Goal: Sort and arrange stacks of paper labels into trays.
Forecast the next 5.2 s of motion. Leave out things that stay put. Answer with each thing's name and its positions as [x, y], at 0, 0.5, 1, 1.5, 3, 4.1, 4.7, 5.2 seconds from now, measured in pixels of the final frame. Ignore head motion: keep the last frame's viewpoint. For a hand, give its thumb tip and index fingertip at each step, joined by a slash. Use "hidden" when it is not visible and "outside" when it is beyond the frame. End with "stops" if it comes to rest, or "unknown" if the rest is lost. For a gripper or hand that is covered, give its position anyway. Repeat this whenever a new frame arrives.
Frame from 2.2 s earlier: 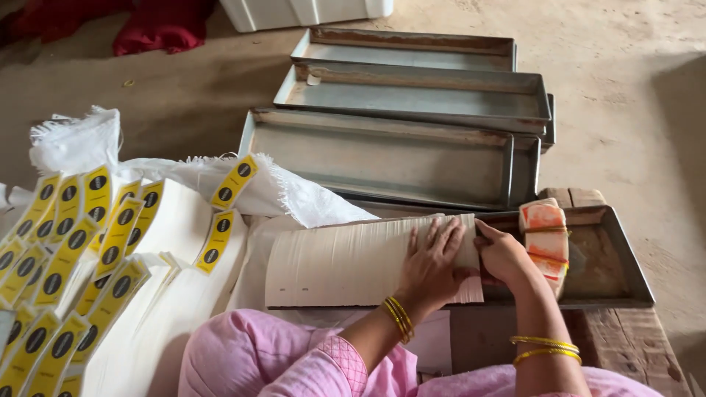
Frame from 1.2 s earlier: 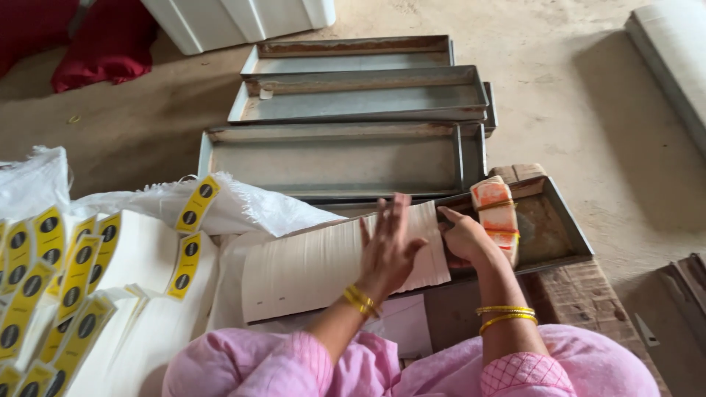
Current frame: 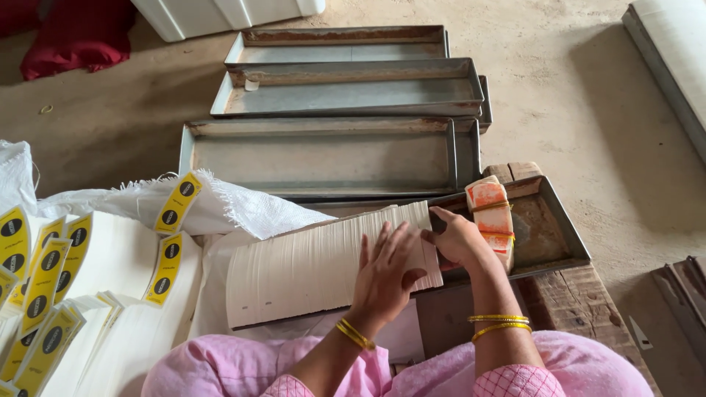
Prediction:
left hand: [425, 270]/[414, 227] [423, 274]/[418, 236] [422, 274]/[421, 237] [423, 272]/[429, 235] [427, 279]/[434, 238] [427, 273]/[424, 236] [413, 292]/[402, 239] [167, 240]/[118, 222]
right hand: [422, 233]/[431, 206] [430, 231]/[435, 207] [419, 232]/[439, 206] [427, 229]/[440, 195] [432, 229]/[441, 197] [430, 233]/[436, 200] [440, 231]/[446, 209] [401, 244]/[399, 222]

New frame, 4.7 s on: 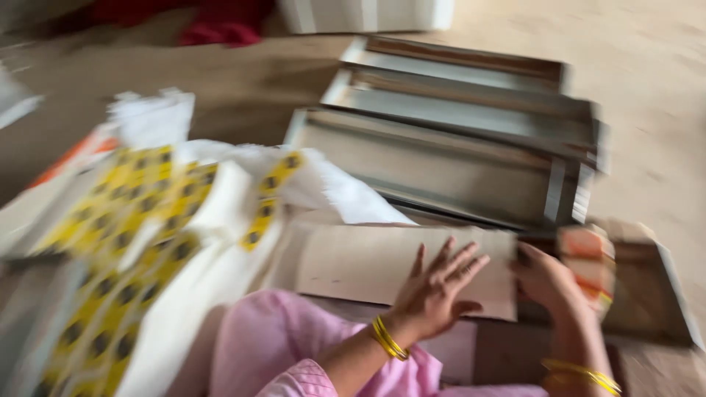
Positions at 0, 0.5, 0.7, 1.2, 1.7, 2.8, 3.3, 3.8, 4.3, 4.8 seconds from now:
white-edged stack of yellow labels: [502, 275] [495, 280] [491, 284] stops
stack of yellow Nescafe labels: hidden hidden hidden hidden hidden [217, 263] [217, 263] [283, 195] [364, 369] outside
bunch of yellow Nescafe labels: hidden hidden hidden [230, 198] [195, 200] [193, 200] [322, 149] [345, 137] [448, 289] [458, 351]
left hand: [480, 309]/[484, 255] [265, 199]/[234, 173] [253, 195]/[227, 174] [157, 192]/[161, 196] [168, 209]/[165, 198] [142, 221]/[127, 203] [227, 200]/[216, 188] [296, 196]/[306, 178] [365, 384]/[366, 341] outside
right hand: [510, 264]/[521, 245] [473, 263]/[475, 242] [359, 262]/[356, 244] [221, 156]/[217, 173] [185, 203]/[190, 189] [191, 204]/[193, 190] [325, 144]/[329, 137] [352, 129]/[353, 119] [456, 285]/[462, 263] [471, 342]/[471, 313]

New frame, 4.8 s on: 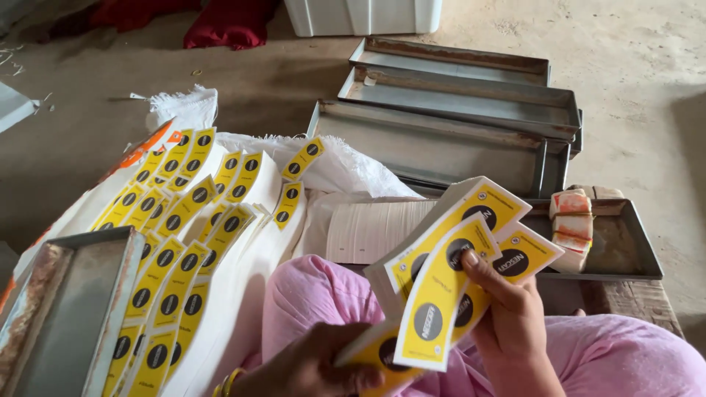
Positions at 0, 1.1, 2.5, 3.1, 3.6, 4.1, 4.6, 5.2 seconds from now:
stack of yellow Nescafe labels: [381, 358] [378, 375] [327, 391] [328, 385] [328, 385] [320, 362] [288, 377] [293, 382]
bunch of yellow Nescafe labels: [461, 270] [470, 283] [358, 275] [377, 281] [378, 282] [377, 279] [333, 295] [338, 287]
left hand: [381, 360]/[383, 326] [368, 388]/[377, 364] [335, 369]/[335, 366] [333, 379]/[336, 364] [332, 369]/[332, 351] [327, 358]/[309, 330] [290, 365]/[272, 363] [296, 370]/[282, 354]
right hand: [472, 259]/[470, 240] [480, 274]/[473, 248] [355, 260]/[350, 254] [372, 268]/[370, 249] [376, 268]/[374, 254] [378, 266]/[375, 251] [338, 285]/[333, 277] [300, 303]/[283, 281]

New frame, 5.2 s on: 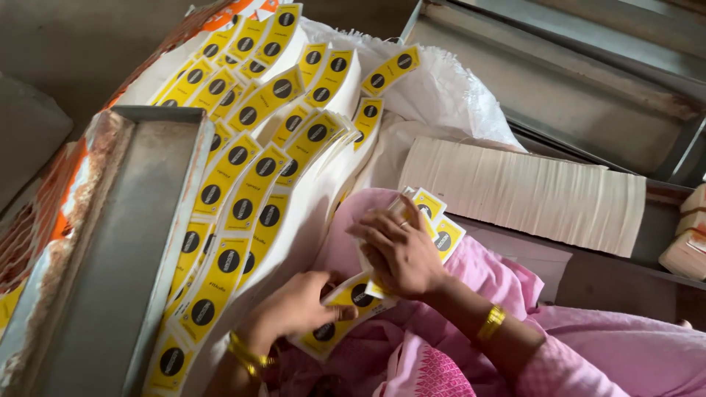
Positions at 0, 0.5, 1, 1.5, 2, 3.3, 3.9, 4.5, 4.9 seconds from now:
stack of yellow Nescafe labels: [342, 313] [358, 306] [355, 314] [286, 345] [473, 310] [513, 291] outside outside outside
bunch of yellow Nescafe labels: [417, 237] [403, 241] [402, 243] [409, 247] [421, 251] [361, 283] [466, 244] hidden hidden
left hand: [353, 308]/[338, 285] [367, 317]/[343, 313] [361, 330]/[327, 330] [283, 331]/[292, 340] [457, 313]/[447, 277] [348, 266]/[296, 219] outside outside outside
right hand: [374, 245]/[361, 217] [369, 245]/[358, 233] [361, 255]/[350, 244] [361, 258]/[348, 242] [496, 319]/[483, 266] [531, 271]/[522, 261] outside outside outside

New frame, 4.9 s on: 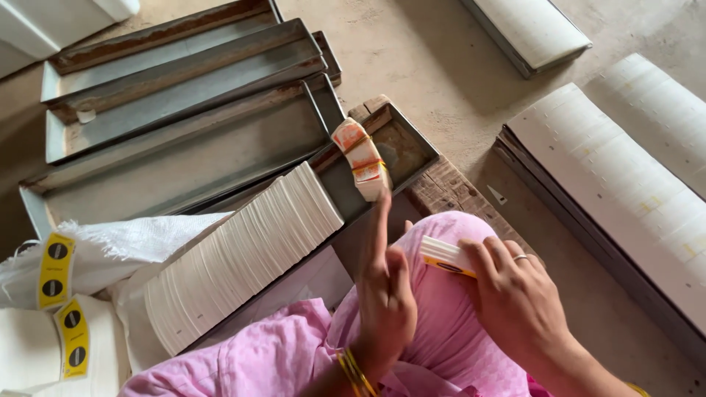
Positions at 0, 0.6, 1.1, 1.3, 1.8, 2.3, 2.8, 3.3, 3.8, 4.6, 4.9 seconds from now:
orange and white banded label bundle: [362, 159] [362, 159] [362, 159] [362, 159] [374, 144] [380, 154] [353, 146] [353, 146] [353, 146] [353, 146] [356, 170]
stack of yellow Nescafe labels: [458, 259] [486, 268] [486, 277] [485, 270] [501, 213] [350, 105] [315, 165] [325, 197] [319, 198] [331, 204] [331, 204]
left hand: [395, 242]/[382, 195] [465, 209]/[462, 198] [473, 288]/[472, 233] [446, 255]/[456, 241] [378, 139]/[333, 124] [367, 147]/[360, 129] [232, 215]/[227, 200] [302, 224]/[292, 212] [343, 233]/[306, 194] [333, 212]/[300, 178] [332, 202]/[301, 168]
right hand: [461, 277]/[465, 244] [613, 248]/[533, 203] [498, 291]/[504, 266] [497, 293]/[492, 269] [518, 224]/[525, 204] [364, 114]/[365, 99] [325, 166]/[323, 161] [333, 199]/[332, 195] [317, 181]/[316, 170] [328, 162]/[323, 158] [339, 132]/[340, 123]

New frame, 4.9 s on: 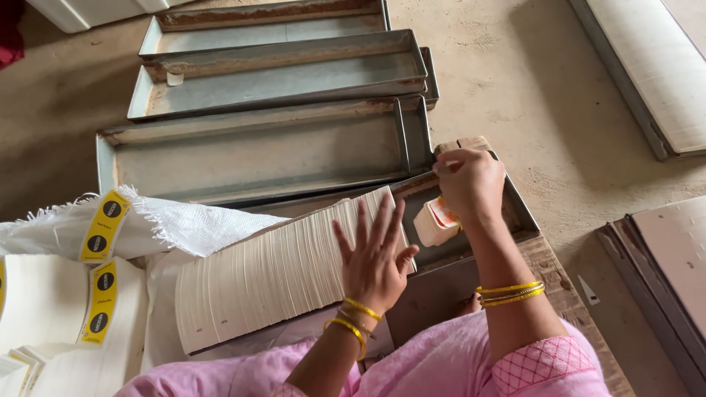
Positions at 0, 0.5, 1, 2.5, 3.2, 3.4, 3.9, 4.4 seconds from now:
orange and white banded label bundle: [447, 213] [466, 212] stops
left hand: [412, 239]/[389, 196] [426, 283]/[412, 218] outside outside outside outside outside outside
right hand: [434, 167]/[437, 157] [409, 185]/[402, 180] [310, 289]/[294, 299] outside outside outside outside [274, 344]/[270, 361]

